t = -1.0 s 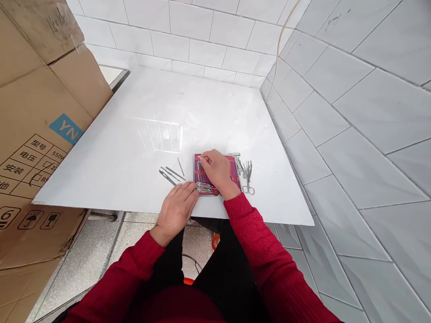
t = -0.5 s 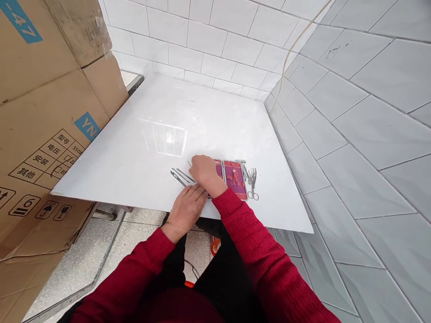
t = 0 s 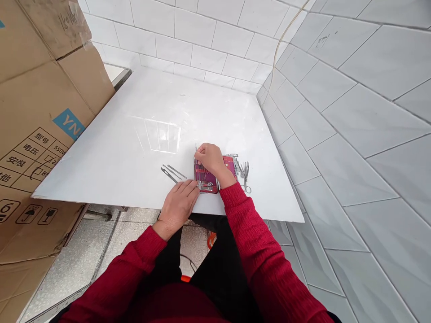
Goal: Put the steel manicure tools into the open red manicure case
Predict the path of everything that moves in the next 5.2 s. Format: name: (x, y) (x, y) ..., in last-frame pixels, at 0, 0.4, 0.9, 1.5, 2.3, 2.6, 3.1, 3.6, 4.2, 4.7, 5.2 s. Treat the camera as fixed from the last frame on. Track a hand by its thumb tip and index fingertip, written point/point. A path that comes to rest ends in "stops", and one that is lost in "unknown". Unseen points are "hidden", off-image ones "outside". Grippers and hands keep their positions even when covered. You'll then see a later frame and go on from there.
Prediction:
thin steel pick: (197, 153) (206, 159) (204, 162) (204, 167) hidden hidden hidden hidden hidden hidden hidden
right hand: (199, 156)/(198, 158) (209, 158)/(205, 146) (209, 159)/(203, 153) (209, 160)/(202, 162) (184, 169)/(182, 175) (183, 170)/(180, 176) (178, 170)/(177, 174) (180, 171)/(179, 176) (179, 170)/(178, 174) (180, 171)/(178, 174) (183, 168)/(183, 170)

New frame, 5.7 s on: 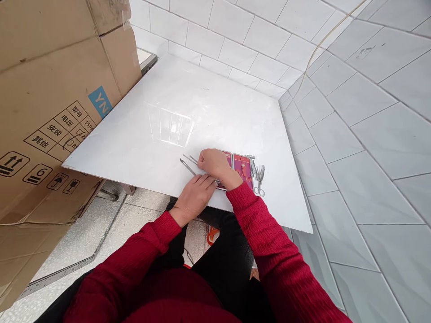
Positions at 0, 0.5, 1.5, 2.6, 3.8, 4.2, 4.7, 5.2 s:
flat steel cuticle pusher: (198, 162) (227, 153) (225, 160) stops
slim double-ended steel tool: (192, 161) (192, 161) (192, 161) (192, 160) (230, 151) stops
right hand: (204, 162)/(201, 164) (228, 154)/(227, 142) (232, 153)/(224, 150) (196, 161)/(195, 161) (229, 155)/(229, 140) (230, 156)/(228, 141) (231, 155)/(231, 138) (231, 157)/(229, 141)

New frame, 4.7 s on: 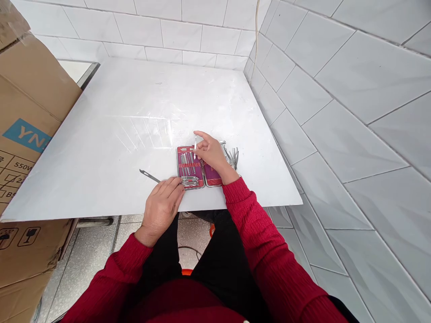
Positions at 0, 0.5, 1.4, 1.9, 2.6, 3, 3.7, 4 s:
slim double-ended steel tool: (195, 147) (195, 150) (194, 151) (194, 155) (194, 159) stops
left hand: (182, 192)/(186, 188) (182, 192)/(186, 188) (182, 192)/(186, 188) (182, 192)/(187, 188) (182, 192)/(187, 188) (183, 193)/(187, 191) (178, 195)/(183, 197) (181, 194)/(184, 195)
right hand: (195, 152)/(191, 133) (196, 153)/(190, 137) (196, 154)/(189, 138) (197, 150)/(189, 143) (197, 149)/(188, 150) (190, 151)/(186, 150) (152, 181)/(149, 179) (154, 180)/(154, 183)

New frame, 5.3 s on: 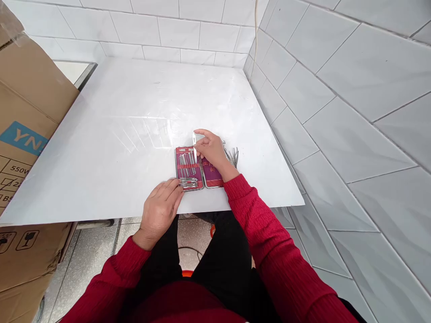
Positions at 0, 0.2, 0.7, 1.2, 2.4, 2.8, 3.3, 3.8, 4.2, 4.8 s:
red manicure case: (201, 168) (201, 168) (201, 168) (201, 168) (201, 168) (201, 168) (201, 168) (182, 168) stops
steel nail file: (195, 147) (195, 149) (195, 152) (197, 157) (199, 159) (197, 159) (197, 159) hidden hidden hidden
left hand: (182, 193)/(185, 190) (182, 193)/(184, 190) (182, 194)/(186, 190) (182, 194)/(185, 189) (183, 194)/(186, 189) (182, 192)/(184, 189) (167, 194)/(170, 190) (167, 181)/(169, 177) (173, 142)/(176, 144) (173, 145)/(173, 150)
right hand: (194, 147)/(192, 134) (194, 147)/(192, 135) (200, 141)/(192, 139) (202, 144)/(192, 146) (204, 143)/(194, 145) (241, 153)/(235, 152) (213, 174)/(209, 168) (228, 170)/(223, 164) (243, 163)/(240, 164) (237, 155)/(237, 160)

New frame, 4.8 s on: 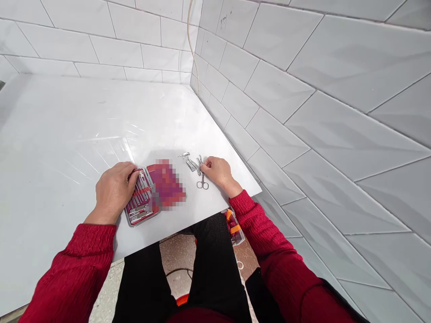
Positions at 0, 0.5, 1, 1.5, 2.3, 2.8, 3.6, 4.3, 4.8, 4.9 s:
flat steel tweezers: (201, 164) (200, 159) (203, 168) (196, 169) (207, 176) (159, 172) (158, 176) (169, 173) stops
left hand: (137, 171)/(138, 175) (137, 171)/(139, 173) (135, 170)/(140, 173) (131, 172)/(138, 178) (132, 171)/(138, 176) (155, 174)/(160, 173) (157, 173)/(160, 178) (147, 174)/(149, 174) stops
right hand: (203, 166)/(204, 170) (202, 160)/(205, 165) (205, 167)/(205, 172) (201, 169)/(200, 174) (206, 177)/(209, 176) (162, 176)/(165, 173) (157, 180)/(162, 183) (166, 170)/(164, 164) (167, 168)/(163, 167) (169, 167)/(163, 168)

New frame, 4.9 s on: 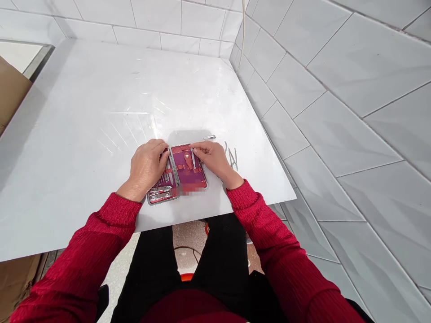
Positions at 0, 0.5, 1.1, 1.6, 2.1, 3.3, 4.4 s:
flat steel tweezers: (193, 159) (194, 161) (193, 165) (196, 168) (196, 168) (196, 168) hidden
slender steel manicure tool: (230, 156) (230, 156) (230, 156) (230, 156) (233, 155) (195, 155) (192, 155)
right hand: (193, 150)/(187, 149) (196, 151)/(188, 152) (194, 155)/(187, 157) (202, 155)/(196, 151) (234, 159)/(232, 163) (195, 152)/(193, 143) (192, 155)/(188, 153)

